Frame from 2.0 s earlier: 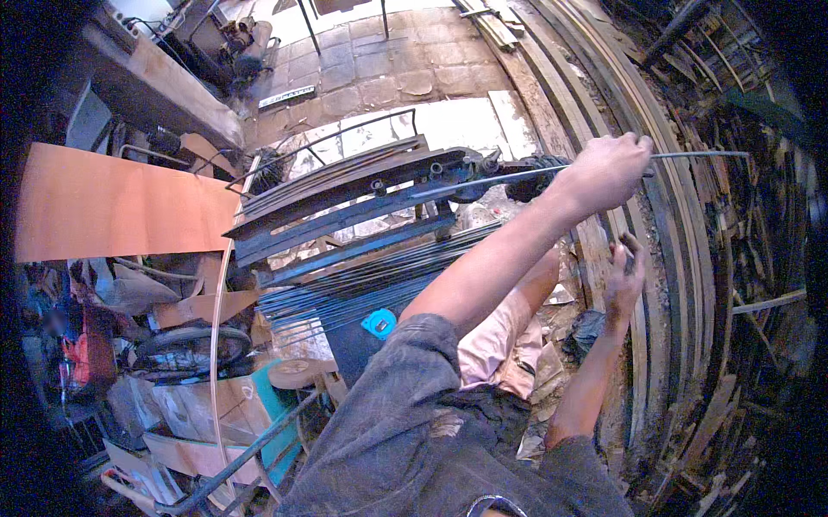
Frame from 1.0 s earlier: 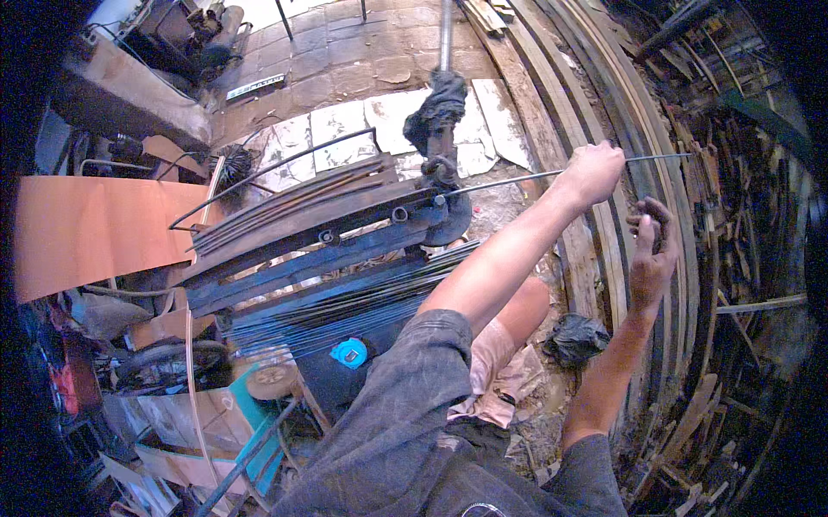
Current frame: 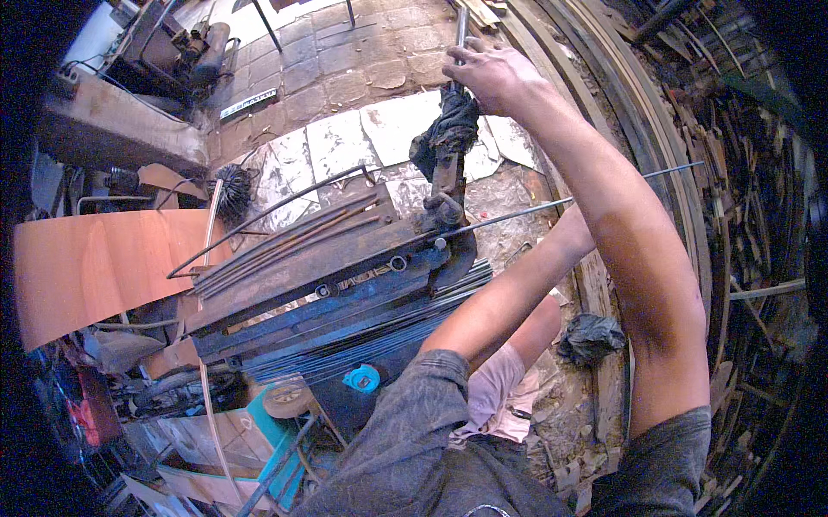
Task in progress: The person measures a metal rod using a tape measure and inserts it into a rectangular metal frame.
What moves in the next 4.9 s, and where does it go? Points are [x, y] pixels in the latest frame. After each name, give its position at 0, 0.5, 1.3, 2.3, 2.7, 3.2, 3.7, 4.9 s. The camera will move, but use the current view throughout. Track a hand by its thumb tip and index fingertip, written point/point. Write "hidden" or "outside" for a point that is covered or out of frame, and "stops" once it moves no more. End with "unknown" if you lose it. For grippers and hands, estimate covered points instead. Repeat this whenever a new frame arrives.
thin steel rod: [564, 200] [567, 195] [570, 208] [566, 202] [562, 201] [561, 202] [557, 209] [517, 359]
cloth-wrapped bender lever: [453, 123] [477, 127] [486, 135] [480, 130] [476, 130] [476, 133] [478, 138] [540, 226]
left hand: [634, 189]/[636, 188] [636, 179]/[638, 181] [640, 216]/[639, 207] [635, 203]/[632, 183] [624, 207]/[627, 175] [626, 205]/[626, 183] [625, 219]/[624, 191] [529, 398]/[526, 386]
right hand: [482, 99]/[448, 68] [510, 113]/[484, 71] [521, 100]/[507, 84] [502, 96]/[493, 88] [500, 97]/[491, 88] [501, 96]/[494, 91] [499, 95]/[498, 97] [591, 238]/[594, 232]

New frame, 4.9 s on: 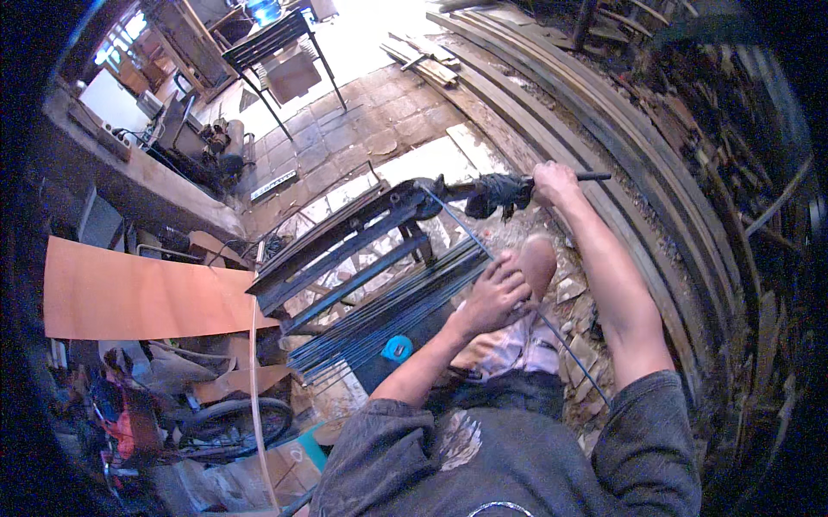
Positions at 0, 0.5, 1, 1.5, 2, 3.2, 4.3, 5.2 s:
thin steel rod: [505, 270] [479, 310] [470, 322] [427, 343] [491, 311] [464, 200] [447, 170] [454, 163]
cloth-wrapped bender lever: [502, 191] [501, 203] [502, 202] [494, 205] [514, 197] [448, 145] [448, 145] [423, 138]
left hand: [531, 305]/[522, 293] [487, 317]/[481, 313] [477, 319]/[473, 312] [435, 311]/[434, 304] [494, 289]/[486, 284] [340, 248]/[333, 238] [365, 247]/[353, 242] [360, 245]/[354, 244]
right hand: [541, 184]/[543, 181] [543, 215]/[548, 205] [545, 206]/[547, 200] [530, 222]/[540, 212] [552, 214]/[563, 183] [526, 172]/[541, 170] [493, 140]/[508, 146] [445, 105]/[415, 96]

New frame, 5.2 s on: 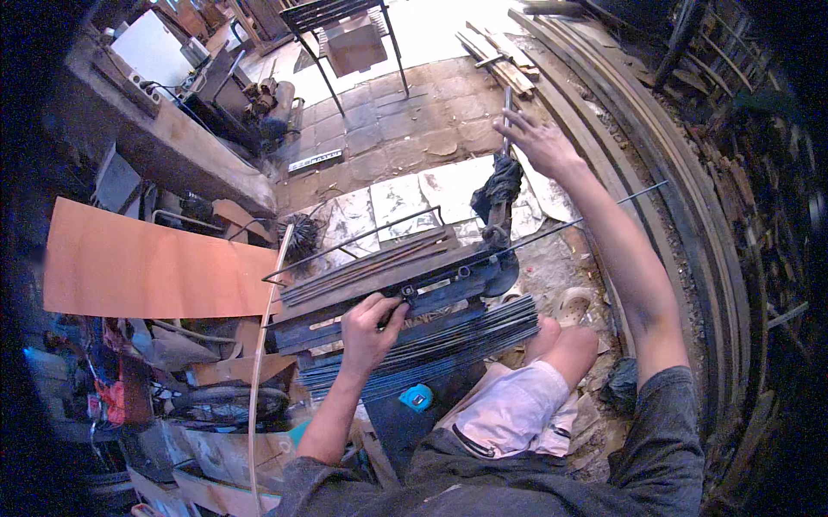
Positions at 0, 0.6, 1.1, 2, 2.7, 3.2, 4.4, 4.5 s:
thin steel rod: [537, 237] [526, 245] [526, 246] [528, 247] [533, 248] [534, 256] [528, 277] [529, 276]
cloth-wrapped bender lever: [502, 181] [507, 185] [508, 189] [504, 192] [510, 193] [525, 198] [570, 233] [570, 235]
left hand: [405, 308]/[398, 304] [402, 312]/[393, 310] [406, 312]/[393, 311] [398, 314]/[386, 316] [398, 315]/[385, 315] [399, 317]/[386, 316] [402, 302]/[388, 300] [403, 301]/[389, 299]
right hand: [534, 145]/[502, 124] [522, 148]/[509, 136] [522, 129]/[514, 122] [519, 132]/[512, 127] [527, 144]/[521, 136] [544, 153]/[545, 144] [621, 213]/[624, 210] [625, 214]/[627, 212]

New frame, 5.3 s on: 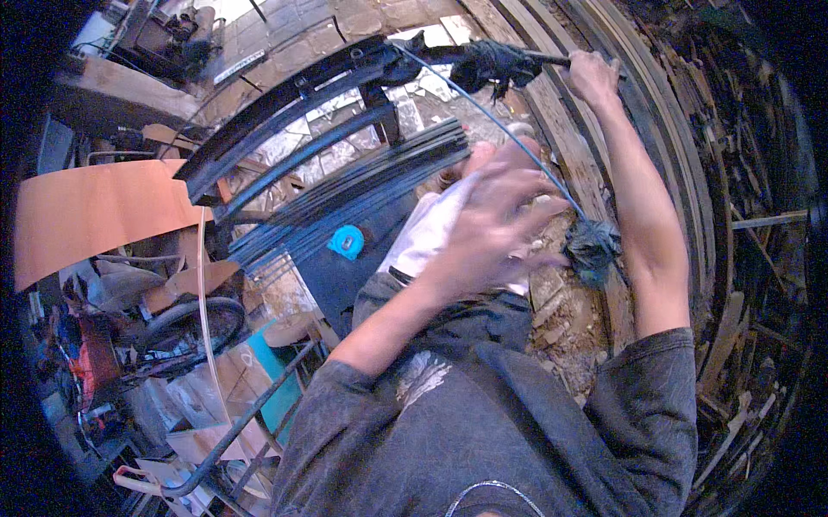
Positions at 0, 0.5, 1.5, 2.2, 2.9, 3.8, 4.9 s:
thin steel rod: [450, 83] [443, 88] [444, 104] [438, 120] [424, 104] [416, 91] [421, 104]
cloth-wrapped bender lever: [499, 62] [488, 61] [494, 68] [495, 78] [494, 86] [497, 94] outside
left hand: [544, 245]/[545, 192] [575, 256]/[566, 222] [529, 282]/[529, 247] [503, 270]/[501, 260] [512, 279]/[516, 265] [525, 307]/[515, 296] [496, 275]/[509, 259]
right hand: [566, 67]/[575, 63] [567, 64]/[567, 61] [563, 86]/[577, 81] [563, 101]/[578, 99] [565, 99]/[578, 99] [570, 112]/[580, 109] [435, 136]/[432, 136]

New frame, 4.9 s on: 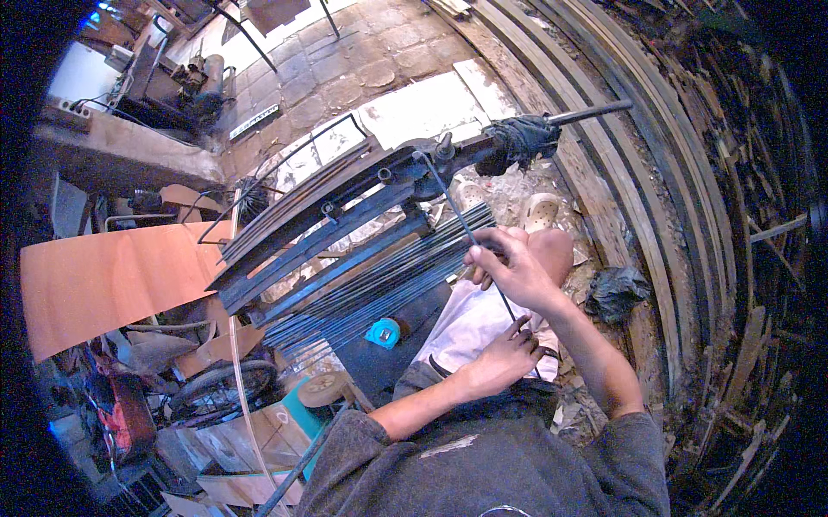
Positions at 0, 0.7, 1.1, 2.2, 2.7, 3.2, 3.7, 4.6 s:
thin steel rod: [455, 209] [401, 219] [394, 177] [405, 160] [405, 161] [409, 161] [415, 161] [401, 168]
cloth-wrapped bender lever: [521, 137] [521, 137] [521, 137] [521, 137] [521, 137] [521, 137] [521, 137] [436, 85]
left hand: [529, 366]/[540, 348] [293, 266]/[284, 240] [336, 258]/[336, 235] [344, 273]/[365, 263] [368, 290]/[377, 280] [348, 255]/[396, 246] [352, 259]/[382, 283] [349, 266]/[380, 281]
right hand: [473, 252]/[468, 245] [452, 221]/[449, 204] [428, 168]/[451, 147] [449, 137]/[473, 121] [451, 137]/[470, 115] [452, 139]/[468, 106] [472, 133]/[501, 118] [467, 60]/[436, 42]

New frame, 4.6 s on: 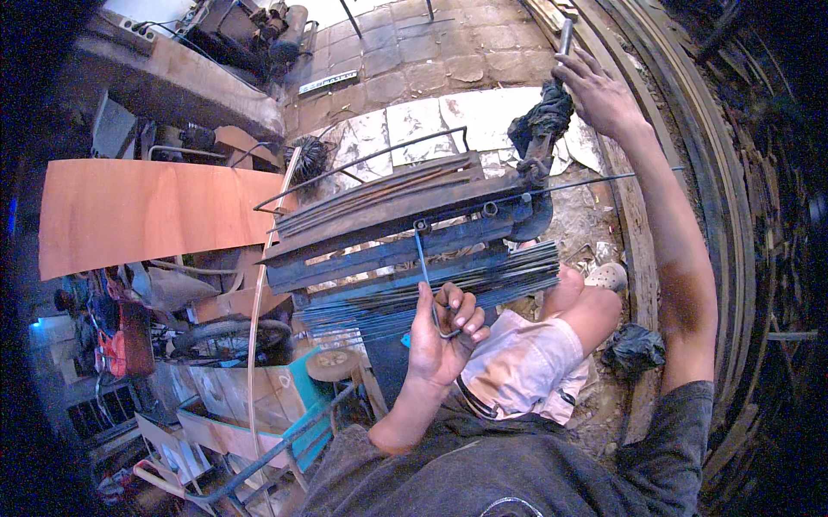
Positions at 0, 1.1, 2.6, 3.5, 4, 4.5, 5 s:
cloth-wrapped bender lever: [549, 114] [550, 117] [548, 119] [557, 125] [586, 150] [601, 172] [609, 192]
left hand: [420, 280]/[451, 306] [415, 285]/[448, 308] [406, 286]/[456, 297] [385, 308]/[453, 294] [383, 301]/[453, 282] [374, 308]/[444, 277] [378, 303]/[444, 274]
right hand: [582, 96]/[557, 67] [567, 68]/[562, 60] [567, 62]/[562, 48] [578, 77]/[575, 63] [630, 108]/[626, 96] [660, 150]/[658, 141] [668, 183]/[672, 171]

